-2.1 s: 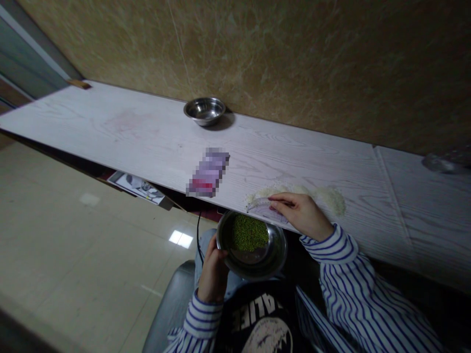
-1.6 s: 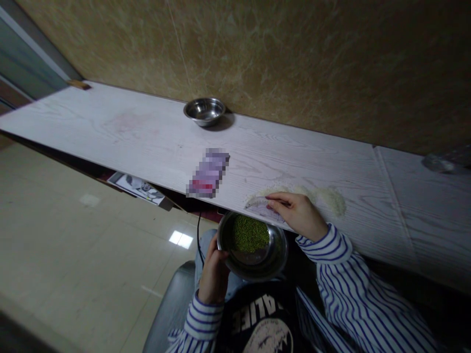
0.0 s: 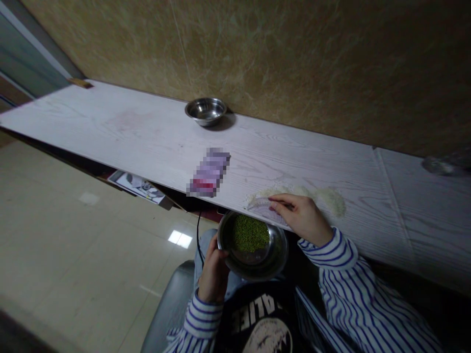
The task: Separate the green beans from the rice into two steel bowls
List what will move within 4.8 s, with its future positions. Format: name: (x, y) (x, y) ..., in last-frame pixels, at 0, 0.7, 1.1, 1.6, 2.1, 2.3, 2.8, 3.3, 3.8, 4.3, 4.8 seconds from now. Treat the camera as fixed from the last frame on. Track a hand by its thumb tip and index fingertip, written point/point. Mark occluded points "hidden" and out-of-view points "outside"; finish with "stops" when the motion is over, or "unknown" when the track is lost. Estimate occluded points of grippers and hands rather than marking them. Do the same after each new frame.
large steel bowl of green beans: (252, 245) (251, 245) (251, 245) (252, 245) (252, 246) (252, 246) (252, 246) (257, 249) (261, 250) (259, 251) (258, 252)
clear plastic scraper: (266, 208) (268, 207) (271, 208) (264, 205) (262, 206) (261, 208) (285, 214) (299, 195) (299, 190) (281, 194) (266, 198)
pile of white rice: (305, 195) (305, 195) (306, 195) (307, 195) (307, 196) (307, 196) (303, 197) (283, 197) (283, 196) (302, 189) (303, 192)
left hand: (227, 250)/(225, 226) (225, 249)/(225, 227) (226, 249)/(225, 227) (226, 250)/(225, 228) (227, 250)/(226, 228) (226, 250)/(225, 228) (227, 249)/(227, 229) (232, 248)/(231, 227) (236, 248)/(235, 228) stops
right hand: (271, 203)/(264, 199) (274, 203)/(267, 199) (276, 202)/(269, 198) (271, 200)/(264, 196) (270, 201)/(264, 198) (268, 202)/(261, 199) (291, 211)/(285, 205) (308, 194)/(300, 189) (309, 188)/(301, 182) (287, 193)/(279, 188) (278, 202)/(268, 197)

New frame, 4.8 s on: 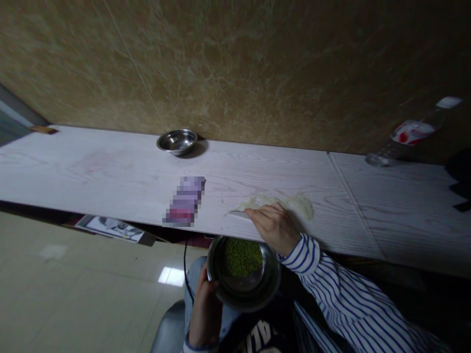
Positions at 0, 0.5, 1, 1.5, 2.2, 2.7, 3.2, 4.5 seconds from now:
large steel bowl of green beans: (244, 272) (246, 273) (249, 281) (255, 285) (264, 280) (260, 278) (256, 278) hidden
clear plastic scraper: (242, 215) (255, 208) (276, 191) (279, 203) (290, 200) (296, 199) (284, 196) (297, 199)
pile of white rice: (272, 203) (262, 207) (262, 208) (257, 210) (263, 209) (262, 209) (266, 211) (275, 208)
left hand: (218, 277)/(218, 253) (220, 280)/(219, 255) (221, 292)/(220, 267) (230, 297)/(228, 271) (241, 285)/(237, 263) (237, 280)/(234, 261) (230, 280)/(228, 263) unknown
right hand: (252, 216)/(244, 214) (260, 207)/(253, 205) (282, 190)/(274, 187) (288, 200)/(280, 197) (299, 195)/(293, 191) (303, 196)/(297, 192) (289, 194)/(282, 190) (298, 195)/(296, 189)

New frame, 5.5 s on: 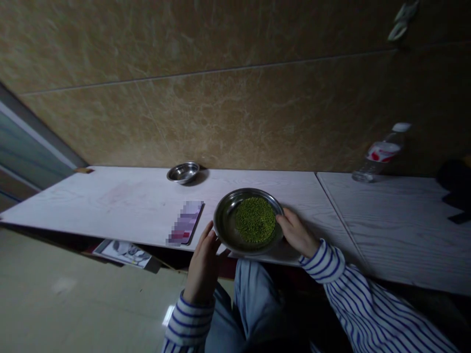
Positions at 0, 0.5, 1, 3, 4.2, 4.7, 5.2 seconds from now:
large steel bowl of green beans: (249, 221) (250, 220) (259, 215) (305, 181) stops
left hand: (213, 230)/(214, 219) (224, 229)/(224, 220) (237, 222)/(236, 216) unknown
right hand: (279, 213)/(273, 217) (277, 213)/(273, 219) (283, 211)/(277, 216) (324, 180)/(323, 184) (242, 162)/(240, 166) (210, 171)/(214, 172) unknown

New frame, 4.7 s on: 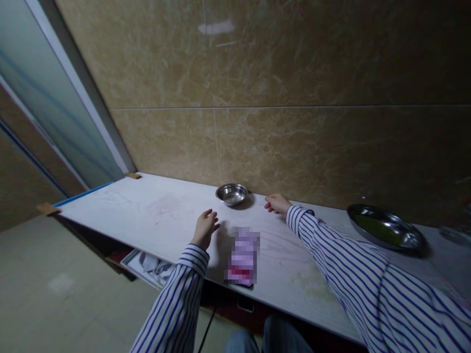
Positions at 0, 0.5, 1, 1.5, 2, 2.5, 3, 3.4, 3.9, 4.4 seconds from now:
small steel bowl: (232, 194) (231, 190) (230, 185) (259, 218) (305, 242) (295, 332) outside outside outside outside
clear plastic scraper: (367, 292) (367, 292) (367, 292) (367, 292) (367, 292) (367, 292) (355, 283) (364, 285) (359, 267) (305, 224)
left hand: (215, 207)/(214, 206) (215, 210)/(214, 207) (221, 202)/(217, 198) (241, 212)/(245, 207) (293, 260)/(289, 237) (275, 349)/(283, 336) outside outside (271, 345)/(279, 329) (251, 337)/(260, 320)

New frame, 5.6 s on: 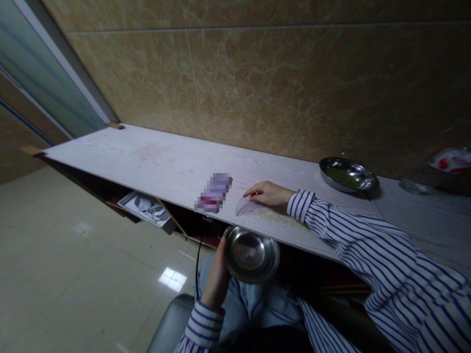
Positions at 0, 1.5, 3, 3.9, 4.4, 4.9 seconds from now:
small steel bowl: (252, 254) (259, 257) (269, 258) (271, 260) (276, 264) (290, 268)
clear plastic scraper: (248, 205) (266, 180) (262, 216) (262, 220) (280, 200) (343, 197)
pile of white rice: (272, 215) (291, 215) (274, 224) (281, 229) (298, 217) (298, 217)
left hand: (224, 237)/(235, 231) (232, 238)/(243, 231) (241, 237)/(252, 232) (244, 239)/(255, 233) (249, 239)/(260, 235) (266, 244)/(273, 241)
right hand: (251, 199)/(242, 198) (269, 177)/(262, 172) (265, 210)/(255, 209) (266, 213)/(256, 211) (284, 204)/(274, 199) (347, 195)/(341, 190)

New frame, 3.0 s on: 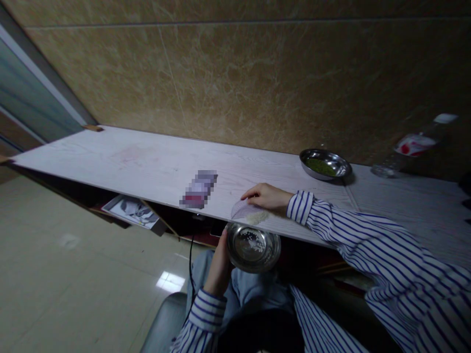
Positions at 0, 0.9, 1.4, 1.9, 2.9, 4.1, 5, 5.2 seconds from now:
small steel bowl: (253, 246) (256, 248) (261, 251) (273, 254) (280, 256) (286, 255) (285, 255) (283, 253)
clear plastic scraper: (246, 208) (246, 211) (261, 192) (320, 185) (304, 207) (312, 227) (322, 211) (313, 206)
pile of white rice: (258, 215) (265, 219) (280, 206) (280, 206) (281, 206) (280, 209) (277, 208) (277, 208)
left hand: (226, 229)/(237, 224) (229, 231)/(240, 225) (234, 231)/(245, 226) (249, 233)/(258, 231) (253, 232)/(265, 230) (260, 234)/(271, 231) (258, 234)/(267, 231) (256, 233)/(265, 230)
right hand: (248, 202)/(239, 202) (249, 205)/(240, 204) (266, 194)/(257, 191) (324, 182)/(320, 178) (309, 202)/(303, 199) (314, 223)/(313, 218) (326, 209)/(325, 204) (320, 205)/(319, 200)

